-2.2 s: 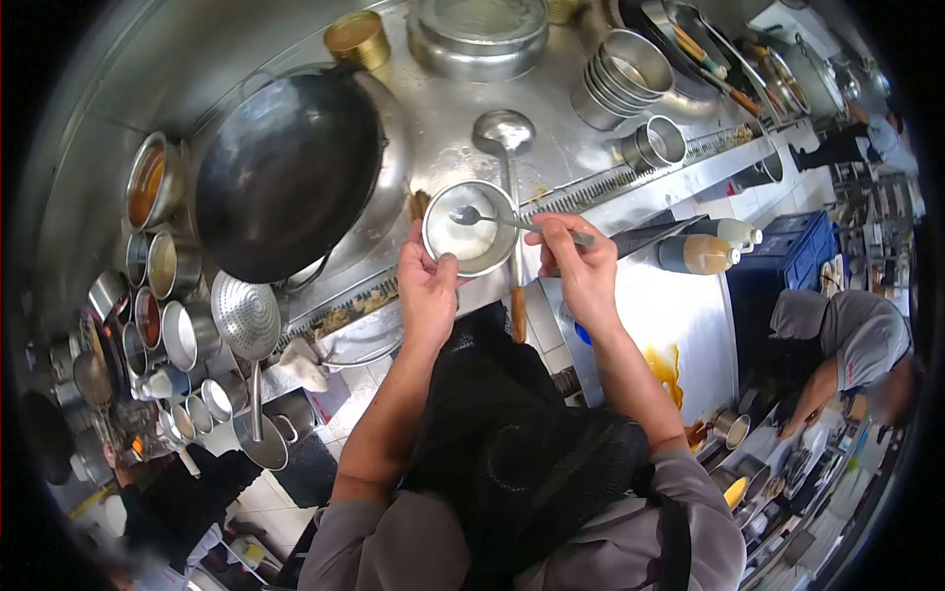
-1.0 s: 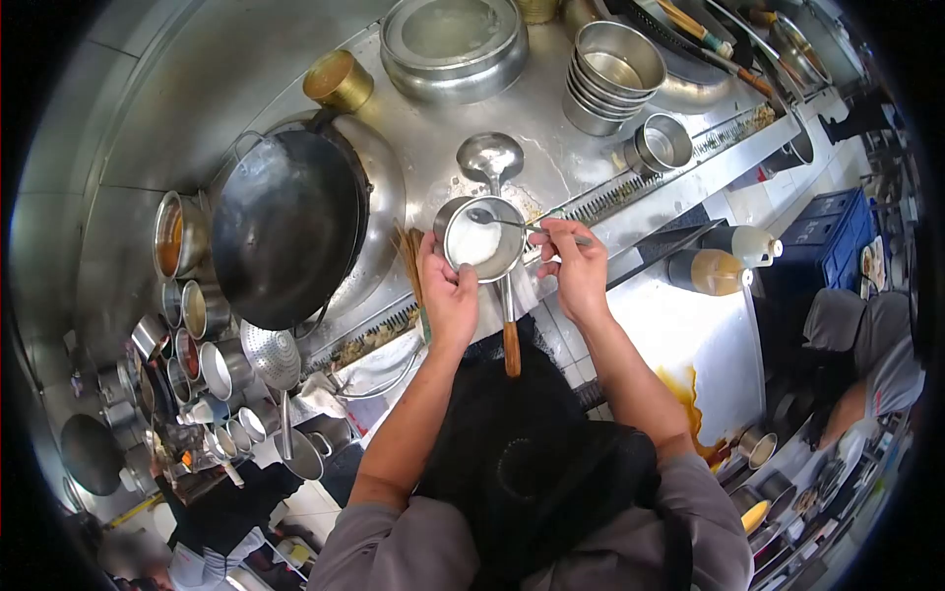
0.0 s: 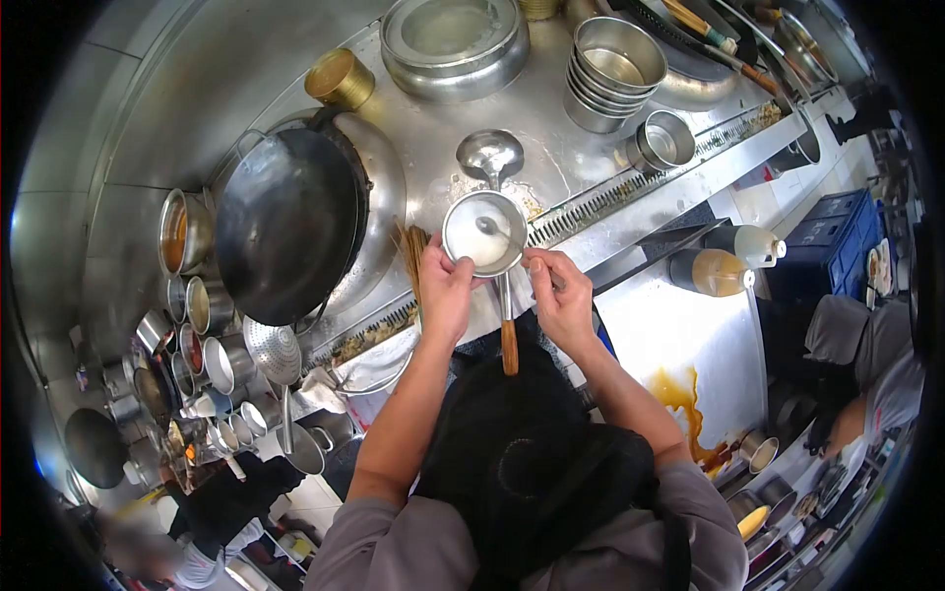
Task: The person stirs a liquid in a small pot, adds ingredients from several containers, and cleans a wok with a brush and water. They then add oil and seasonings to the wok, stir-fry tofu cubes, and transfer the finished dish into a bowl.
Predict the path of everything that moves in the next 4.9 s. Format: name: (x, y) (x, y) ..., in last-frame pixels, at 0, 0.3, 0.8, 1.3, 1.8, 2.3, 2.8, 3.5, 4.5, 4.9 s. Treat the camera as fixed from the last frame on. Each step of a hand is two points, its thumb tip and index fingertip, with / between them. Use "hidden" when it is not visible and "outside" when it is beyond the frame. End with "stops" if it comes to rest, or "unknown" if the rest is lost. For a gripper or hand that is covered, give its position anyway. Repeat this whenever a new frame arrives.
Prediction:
small steel seasoning cup: (484, 233) (490, 236) (443, 267) (446, 271) (448, 270) (453, 255) (461, 247) (458, 253) (428, 274) (423, 280)
small metal spoon: (517, 247) (512, 251) (624, 204) (502, 264) (478, 278) (581, 198) (486, 257) (459, 264) (441, 282) (425, 274)
left hand: (470, 255)/(457, 258) (473, 257)/(461, 257) (432, 284)/(426, 262) (436, 296)/(428, 282) (430, 293)/(418, 294) (436, 276)/(425, 276) (445, 269)/(435, 266) (441, 280)/(436, 254) (416, 295)/(401, 292) (409, 301)/(397, 297)
right hand: (537, 258)/(529, 252) (537, 254)/(526, 248) (639, 221)/(636, 211) (544, 280)/(533, 268) (493, 280)/(488, 272) (605, 230)/(600, 221) (511, 274)/(505, 266) (472, 273)/(464, 262) (457, 270)/(459, 271) (435, 278)/(436, 270)

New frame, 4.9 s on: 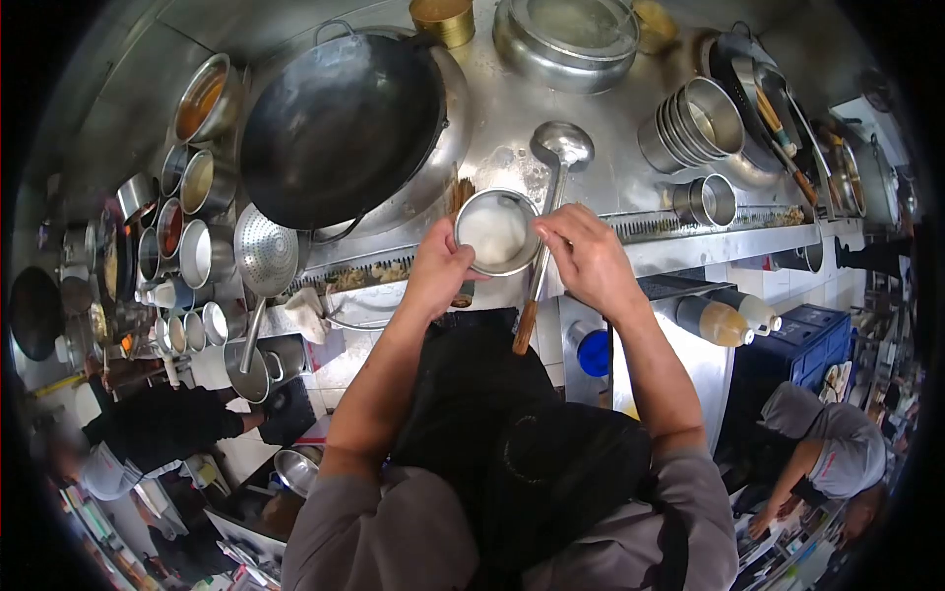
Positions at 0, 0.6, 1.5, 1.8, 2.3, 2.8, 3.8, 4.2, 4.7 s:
small steel seasoning cup: (496, 232) (420, 251) (155, 360) (165, 339) (160, 345) (170, 342) outside (615, 26) (716, 183)
small metal spoon: (533, 225) (444, 244) (196, 344) (224, 320) hidden hidden (622, 278) (654, 273) (640, 426)
left hand: (472, 247)/(463, 238) (422, 268)/(414, 255) (182, 361)/(179, 368) (187, 348)/(186, 352) (176, 354)/(175, 359) (186, 352)/(185, 357) outside (570, 13)/outside (660, 144)/(661, 137)
right hand: (543, 232)/(544, 225) (477, 258)/(471, 250) (193, 339)/(196, 335) (221, 317)/(224, 313) (233, 317)/(238, 311) (248, 319)/(248, 314) (636, 290)/(630, 289) (674, 284)/(662, 284) (678, 378)/(659, 381)

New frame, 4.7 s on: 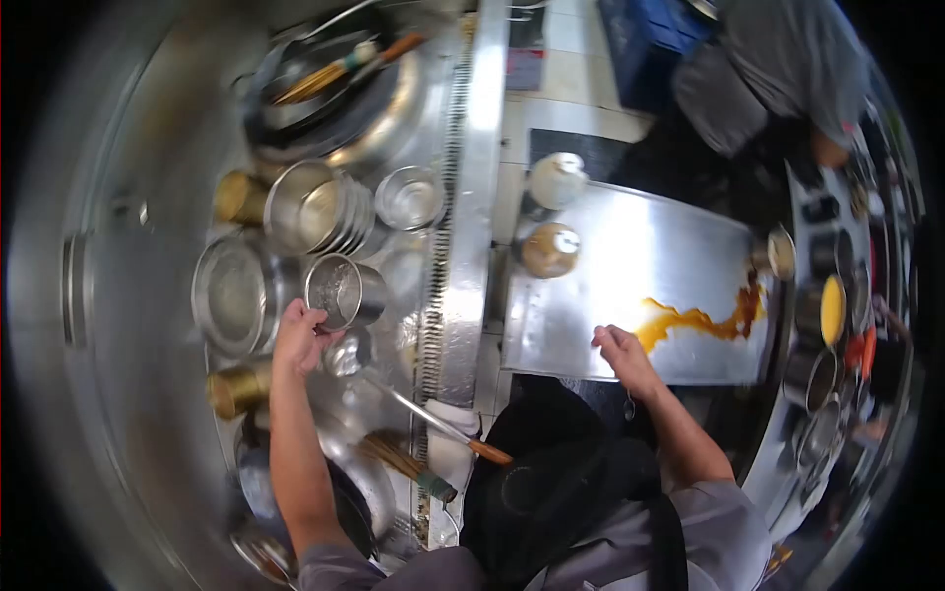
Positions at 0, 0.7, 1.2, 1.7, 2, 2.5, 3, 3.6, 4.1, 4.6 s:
small steel seasoning cup: (343, 291) (415, 193) (421, 199) hidden hidden hidden hidden hidden hidden hidden
small metal spoon: (628, 396) hidden hidden hidden hidden hidden hidden hidden outside outside
steel canister of beige powder: (775, 254) (775, 252) (750, 314) (450, 542) outside outside stops
left hand: (322, 310)/(315, 307) (378, 208)/(382, 212) (401, 358)/(397, 348) (434, 581)/(432, 576) outside outside outside outside outside outside
right hand: (598, 326)/(594, 343) (774, 258)/(768, 260) (768, 326)/(769, 306) (444, 543)/(446, 536) outside/(414, 590) outside outside outside outside outside

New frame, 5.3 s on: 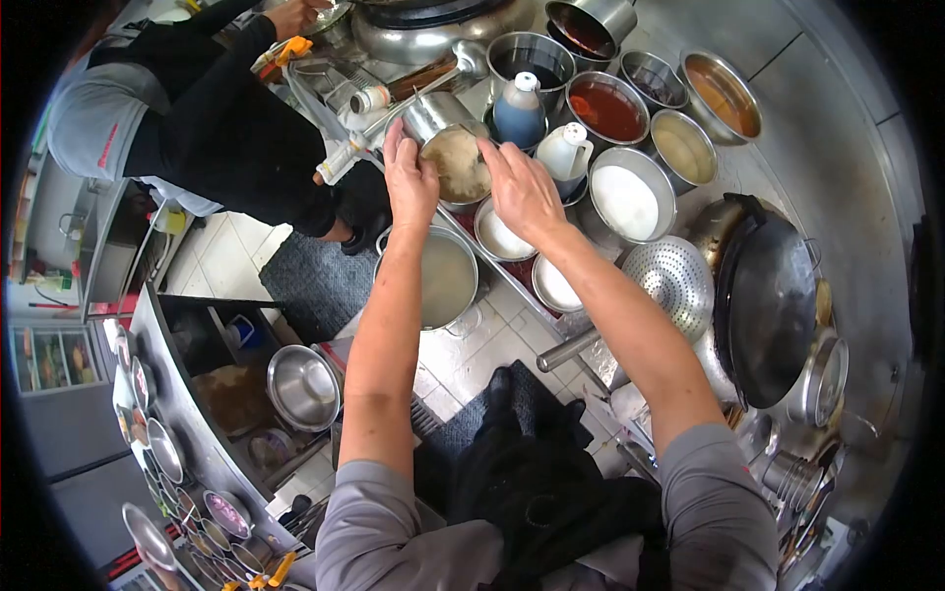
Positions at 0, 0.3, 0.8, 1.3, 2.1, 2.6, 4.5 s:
small metal spoon: (481, 152) (452, 151) (478, 134) (483, 151) (484, 155) (485, 156) (677, 324)
steel seasoning canister: (446, 133) (448, 126) (444, 128) (447, 131) (444, 127) (450, 131) (480, 270)
left hand: (418, 152)/(416, 146) (424, 150)/(420, 144) (423, 156)/(421, 152) (427, 161)/(427, 158) (429, 161)/(425, 165) (432, 168)/(428, 169) (457, 303)/(448, 267)
right hand: (498, 168)/(485, 139) (482, 175)/(465, 152) (502, 155)/(487, 127) (509, 184)/(497, 160) (516, 192)/(497, 158) (516, 194)/(500, 156) (700, 366)/(695, 339)

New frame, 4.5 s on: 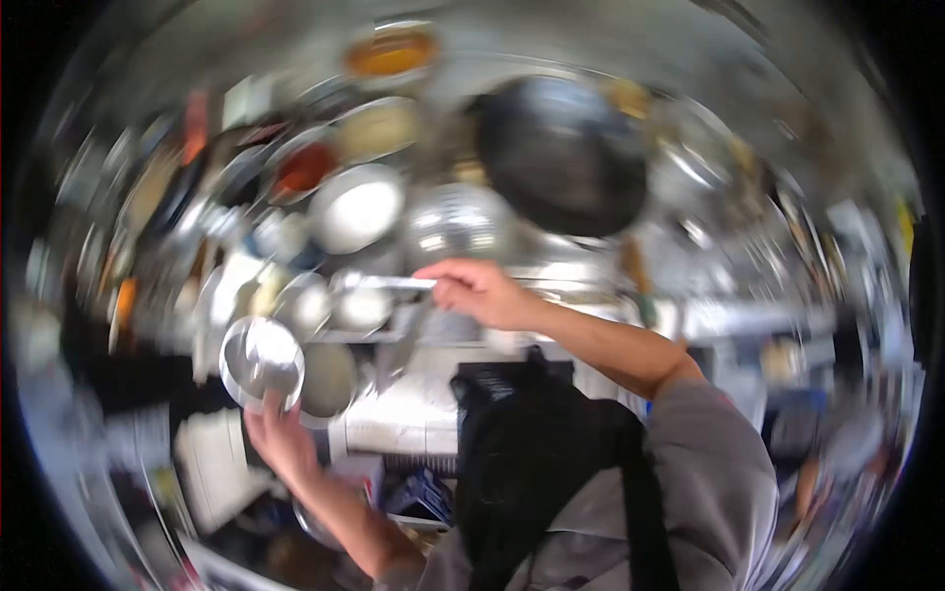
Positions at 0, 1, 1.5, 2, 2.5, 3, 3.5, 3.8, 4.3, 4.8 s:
steel seasoning canister: (263, 365) (758, 302) (769, 294) (782, 285) (733, 158) (715, 139) (758, 204) (783, 278) (778, 278) (765, 277)
left hand: (276, 390)/(261, 374) (746, 297)/(744, 295) unknown
right hand: (445, 287)/(423, 274) (792, 550)/(790, 548) unknown

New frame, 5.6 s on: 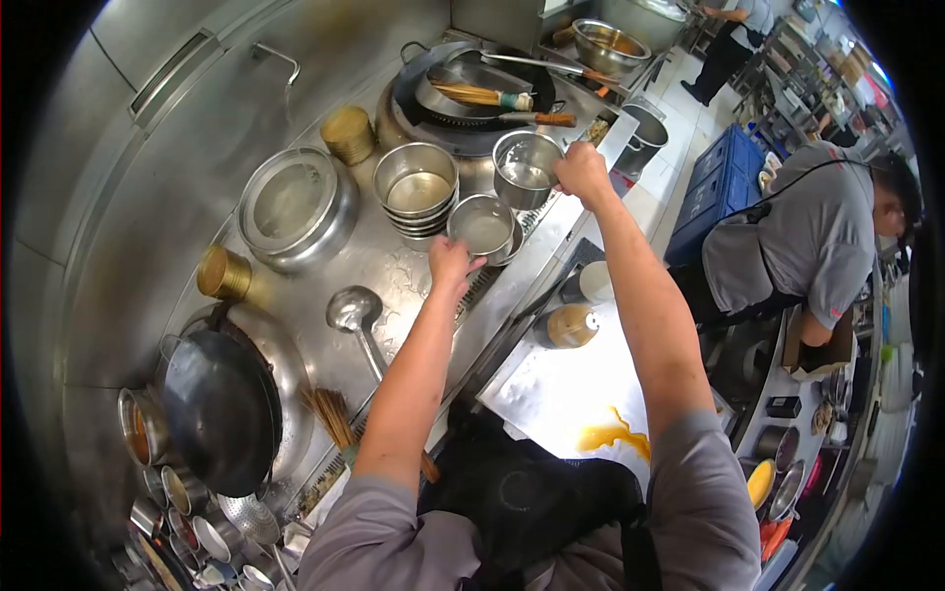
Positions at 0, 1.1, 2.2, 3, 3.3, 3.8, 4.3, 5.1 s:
small steel seasoning cup: (527, 168) (501, 221) (553, 156) (553, 156) (553, 156) (553, 156) hidden hidden
steel ladle with wooden handle: (372, 355) (372, 355) (372, 355) (310, 390) (277, 261) (287, 283) (264, 293) (176, 465)
stack of steel bowls: (416, 192) (416, 188) (489, 181) (490, 188) (490, 188) (490, 188) (490, 188) hidden
left hand: (467, 240)/(459, 239) (398, 198)/(381, 189) (485, 200)/(446, 190) (259, 487)/(245, 484) (265, 473)/(246, 466) (289, 243)/(274, 241) (284, 309)/(281, 305) (153, 550)/(146, 548)
right hand: (559, 161)/(561, 169) (520, 217)/(506, 218) (524, 206)/(519, 202) (373, 363)/(367, 337) (311, 247)/(321, 238) (309, 285)/(309, 283) (349, 306)/(356, 281) (245, 432)/(220, 415)

